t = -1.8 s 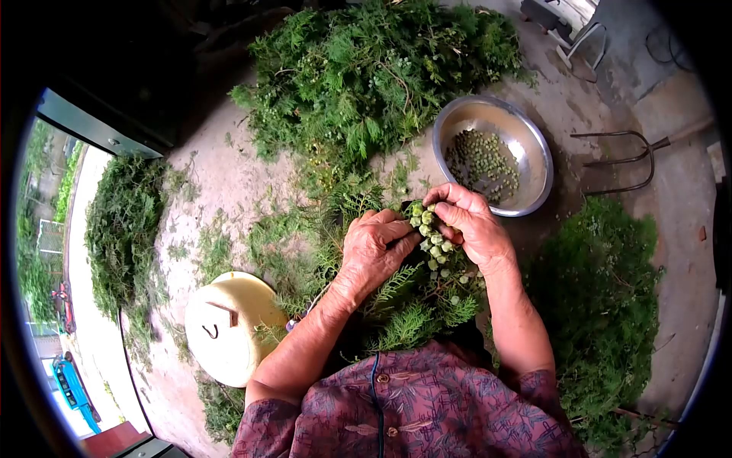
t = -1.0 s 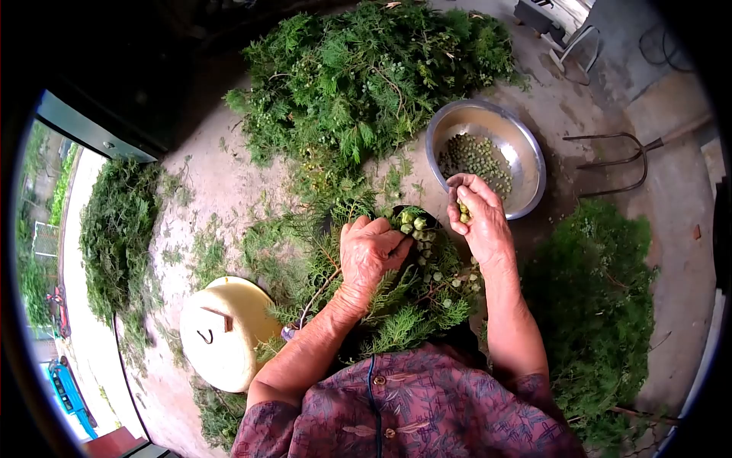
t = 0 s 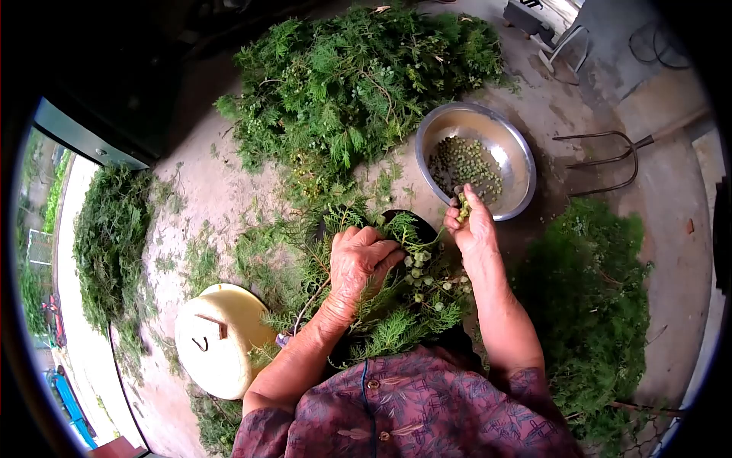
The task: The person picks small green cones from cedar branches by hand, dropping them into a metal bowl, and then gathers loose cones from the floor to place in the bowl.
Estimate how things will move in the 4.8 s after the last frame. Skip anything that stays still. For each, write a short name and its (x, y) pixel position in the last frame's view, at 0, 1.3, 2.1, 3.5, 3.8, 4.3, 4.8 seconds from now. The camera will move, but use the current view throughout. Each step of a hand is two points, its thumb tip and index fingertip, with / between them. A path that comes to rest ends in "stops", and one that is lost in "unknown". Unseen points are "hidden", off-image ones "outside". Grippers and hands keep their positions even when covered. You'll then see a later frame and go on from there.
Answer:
cedar branch with long brown stem: (328, 277) (322, 281) (314, 282) (308, 274) (314, 275) (309, 271) (305, 268)
handful of green cones: (462, 206) hidden hidden (446, 198) hidden hidden hidden
handful of green cones: hidden hidden hidden hidden (408, 243) (396, 224) (395, 215)
left hand: (400, 256)/(395, 247) (374, 239)/(373, 231) (376, 241)/(373, 233) (369, 237)/(370, 236) (370, 232)/(362, 224) (351, 221)/(336, 197) (355, 226)/(354, 206)
right hand: (471, 183)/(463, 193) (383, 222)/(382, 213) (389, 205)/(383, 204) (452, 186)/(444, 185) (520, 164)/(511, 158) (423, 225)/(425, 200) (390, 229)/(396, 200)

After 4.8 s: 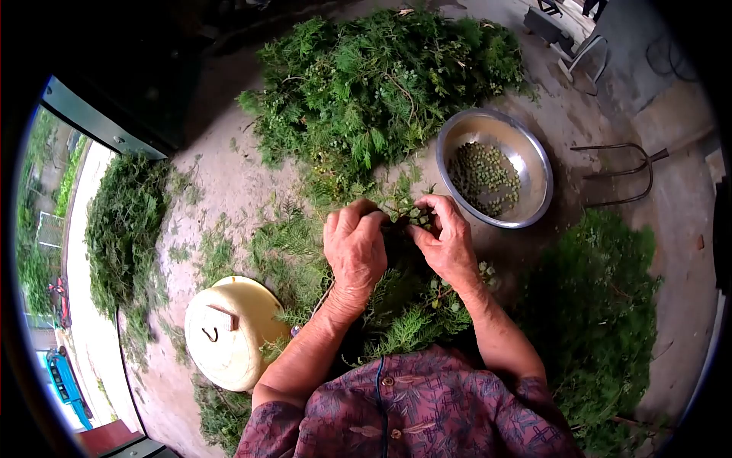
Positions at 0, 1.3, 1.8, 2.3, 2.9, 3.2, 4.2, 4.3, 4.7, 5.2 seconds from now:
cedar branch with long brown stem: (327, 263) (334, 253) (338, 253) (340, 254) hidden hidden (354, 242) stops
handful of green cones: (419, 215) hidden hidden (437, 219) (485, 198) (502, 200) hidden hidden hidden hidden
left hand: (379, 225)/(380, 205) (411, 223)/(412, 228) (409, 233)/(411, 232) (407, 226)/(408, 224) (374, 202)/(368, 218) (354, 203)/(348, 191) (385, 298)/(390, 282) (383, 293)/(386, 275) (384, 278)/(387, 264) (424, 252)/(423, 246)
right hand: (413, 229)/(421, 201) (427, 183)/(419, 202) (450, 180)/(444, 192) (411, 221)/(420, 207) (501, 182)/(486, 181) (522, 181)/(507, 183) (403, 242)/(409, 246) (402, 239)/(404, 237) (427, 229)/(420, 227) (435, 233)/(428, 223)

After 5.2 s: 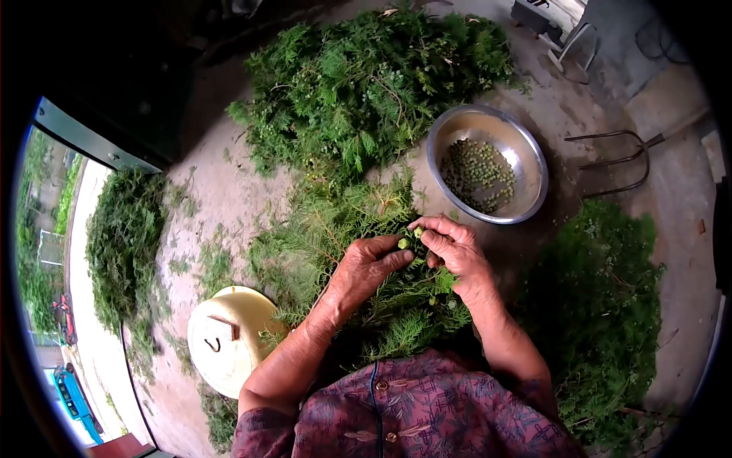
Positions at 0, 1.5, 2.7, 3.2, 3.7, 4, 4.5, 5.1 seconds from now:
cedar branch with cone clusters: (416, 314) (416, 314) (416, 314) (416, 314) (425, 297) (419, 306) (392, 320) (392, 320)
cedar branch with long brown stem: (332, 254) (351, 245) (354, 248) (354, 248) (354, 248) (354, 248) (329, 268) (309, 241)
handful of green cones: (412, 237) (455, 223) (490, 201) hidden hidden hidden hidden hidden
left hand: (410, 257)/(410, 249) (411, 243)/(411, 236) (336, 225)/(336, 206) (356, 288)/(360, 269) (393, 326)/(401, 314) (394, 319)/(396, 305) (393, 280)/(390, 268) (340, 247)/(330, 266)
right hand: (421, 236)/(413, 227) (464, 194)/(452, 204) (505, 183)/(495, 183) (550, 165)/(534, 166) (445, 231)/(441, 226) (428, 276)/(428, 263) (430, 253)/(421, 248) (390, 243)/(390, 234)

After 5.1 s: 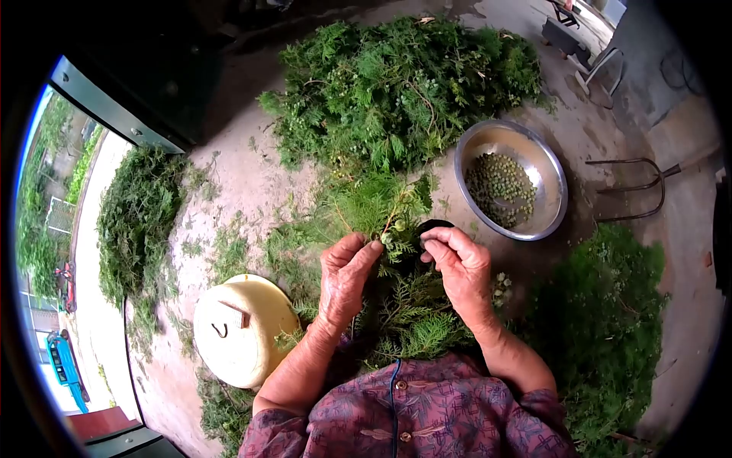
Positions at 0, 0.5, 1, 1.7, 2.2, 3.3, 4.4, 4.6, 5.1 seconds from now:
cedar branch with cone clusters: (426, 318) (426, 318) (426, 318) (426, 318) (426, 318) (426, 318) (449, 307) (453, 311) (455, 316)
cedar branch with long brown stem: (366, 234) (371, 237) (368, 237) (364, 238) (350, 244) (380, 238) (355, 253) stops
left hand: (379, 244)/(367, 261) (396, 254)/(380, 273) (382, 250)/(367, 270) (385, 256)/(385, 252) (367, 250)/(364, 259) (383, 252)/(383, 252) (427, 300)/(425, 293) (434, 318)/(429, 309) (442, 313)/(435, 310)
right hand: (428, 245)/(429, 236) (411, 230)/(419, 224) (454, 213)/(452, 206) (415, 236)/(411, 232) (384, 263)/(386, 245) (425, 236)/(420, 230) (463, 290)/(468, 275) stops

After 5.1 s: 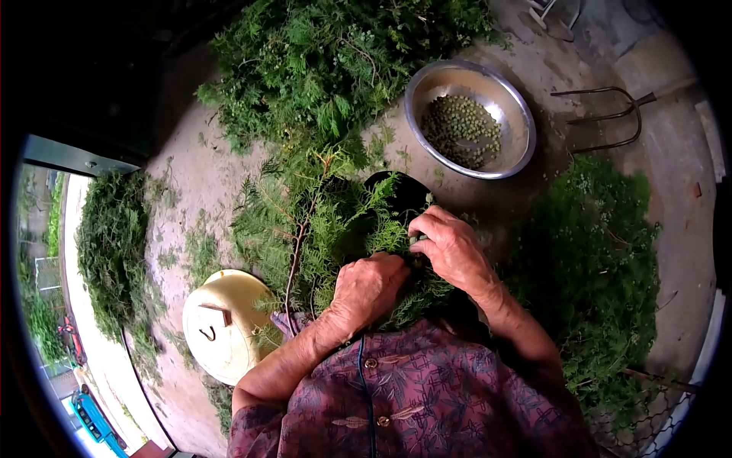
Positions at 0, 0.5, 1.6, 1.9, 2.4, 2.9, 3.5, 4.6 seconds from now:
cedar branch with cone clusters: (414, 277) (408, 257) (376, 233) (375, 233) (372, 234) (365, 231) (327, 212) (216, 239)
handful of green cones: hidden (470, 177) hidden hidden (405, 209) (473, 192) hidden hidden
left hand: (404, 274)/(396, 272) (392, 273)/(386, 271) (368, 248)/(361, 245) (367, 252)/(361, 247) (362, 252)/(357, 250) (353, 254)/(347, 250) (314, 242)/(313, 237) (213, 257)/(223, 253)
right hand: (417, 246)/(418, 231) (478, 175)/(477, 168) (416, 227)/(416, 212) (406, 223)/(413, 212) (405, 212)/(413, 202) (480, 175)/(475, 177) (564, 125)/(545, 119) (279, 188)/(286, 154)

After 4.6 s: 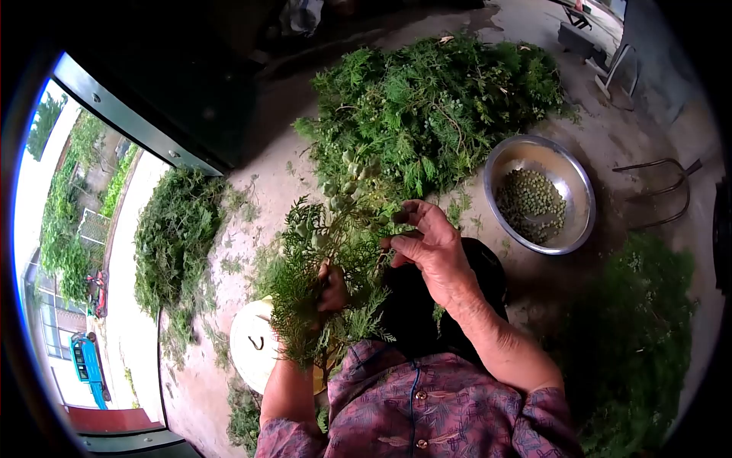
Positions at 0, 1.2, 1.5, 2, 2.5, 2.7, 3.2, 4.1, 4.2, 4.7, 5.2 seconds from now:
cedar branch with cone clusters: (327, 263) (390, 282) (363, 274) (452, 274) (447, 314) (447, 314) (447, 314) (447, 314) (447, 314) (447, 314) (469, 302)
small cedar sprig: hidden (442, 247) (486, 238) (523, 259) (471, 278) (458, 284) (456, 274) (452, 273) (451, 276) hidden hidden
handful of green cones: hidden hidden hidden hidden hidden hidden (472, 268) (468, 269) (485, 266) (545, 255) hidden
left hand: (316, 277)/(325, 277) (373, 300)/(390, 307) (348, 288)/(359, 302) (447, 311)/(437, 291) (463, 289)/(450, 272) (455, 290)/(443, 284) (446, 282)/(440, 282) (437, 279)/(435, 283) (439, 287)/(435, 289) (355, 275)/(358, 249) (474, 288)/(474, 271)
right hand: (395, 238)/(400, 211) (432, 255)/(443, 232) (480, 240)/(487, 227) (504, 257)/(518, 241) (473, 287)/(475, 262) (464, 290)/(461, 268) (471, 271)/(474, 260) (477, 264)/(471, 261) (471, 270)/(466, 265) (557, 243)/(551, 239) (600, 199)/(582, 194)

